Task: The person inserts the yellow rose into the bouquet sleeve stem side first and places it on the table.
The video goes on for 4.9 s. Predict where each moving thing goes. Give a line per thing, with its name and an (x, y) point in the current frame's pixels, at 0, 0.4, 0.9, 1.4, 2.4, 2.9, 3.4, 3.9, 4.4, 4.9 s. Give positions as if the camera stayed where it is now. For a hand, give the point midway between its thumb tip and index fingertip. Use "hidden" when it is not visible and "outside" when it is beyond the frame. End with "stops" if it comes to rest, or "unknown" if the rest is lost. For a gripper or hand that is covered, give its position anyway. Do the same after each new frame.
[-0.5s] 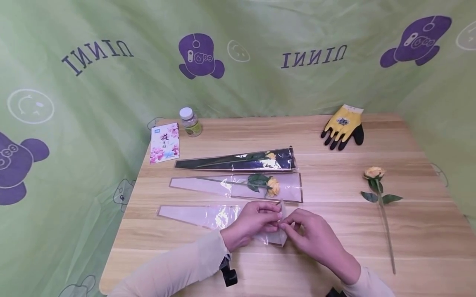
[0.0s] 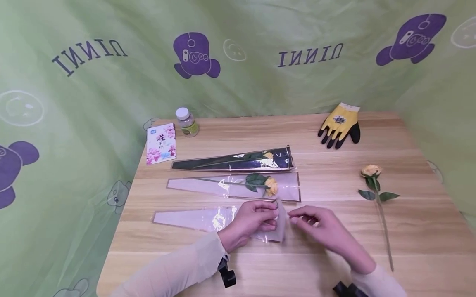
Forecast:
yellow rose with stem: (379, 201) (379, 201) (373, 198) (372, 199) (328, 178) (332, 178) (329, 186) (323, 191) (308, 195) (300, 193)
right hand: (296, 217) (367, 190) (384, 201) (378, 196) (351, 184) (357, 185) (349, 194) (333, 202) (318, 207) (317, 202)

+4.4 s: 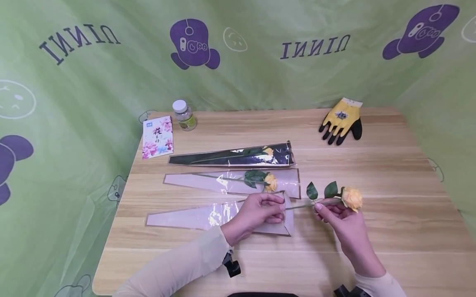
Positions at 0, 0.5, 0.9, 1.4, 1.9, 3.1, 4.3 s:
yellow rose with stem: (318, 203) (311, 202) (312, 203) (302, 205) (297, 205) (287, 203) hidden
right hand: (319, 206) (319, 201) (321, 203) (311, 207) (304, 209) (307, 206) unknown

